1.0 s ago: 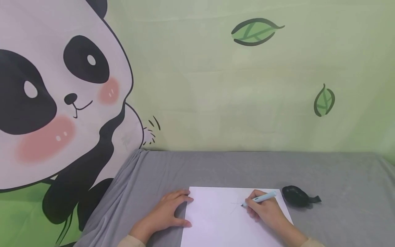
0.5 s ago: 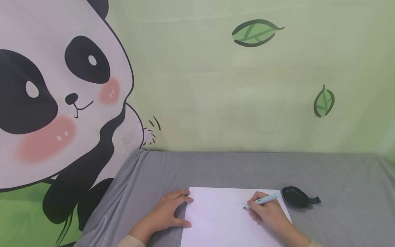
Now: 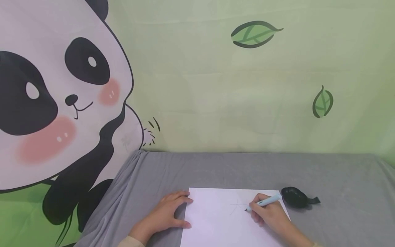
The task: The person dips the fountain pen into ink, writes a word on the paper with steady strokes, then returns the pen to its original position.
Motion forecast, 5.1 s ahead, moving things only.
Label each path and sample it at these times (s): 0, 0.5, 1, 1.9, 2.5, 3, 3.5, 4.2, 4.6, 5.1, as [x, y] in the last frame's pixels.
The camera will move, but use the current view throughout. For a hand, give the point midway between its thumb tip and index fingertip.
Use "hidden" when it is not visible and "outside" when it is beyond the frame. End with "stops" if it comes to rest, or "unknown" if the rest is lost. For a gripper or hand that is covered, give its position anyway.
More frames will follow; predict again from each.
light blue fountain pen: [264, 203] [266, 204] [270, 206] [273, 207] [275, 206] [280, 200] [285, 196] [295, 192] [305, 192] [312, 192]
right hand: [244, 200] [246, 201] [249, 202] [252, 203] [253, 200] [256, 193] [259, 189] [270, 181] [280, 181] [288, 182]

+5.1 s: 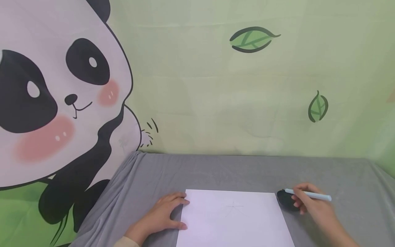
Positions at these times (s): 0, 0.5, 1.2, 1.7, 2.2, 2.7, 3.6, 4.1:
light blue fountain pen: [307, 194] [317, 196] [322, 204] [319, 207] [318, 207] [316, 208] [313, 213] [313, 216]
right hand: [284, 184] [291, 185] [302, 190] [300, 195] [301, 193] [299, 198] [303, 211] [302, 213]

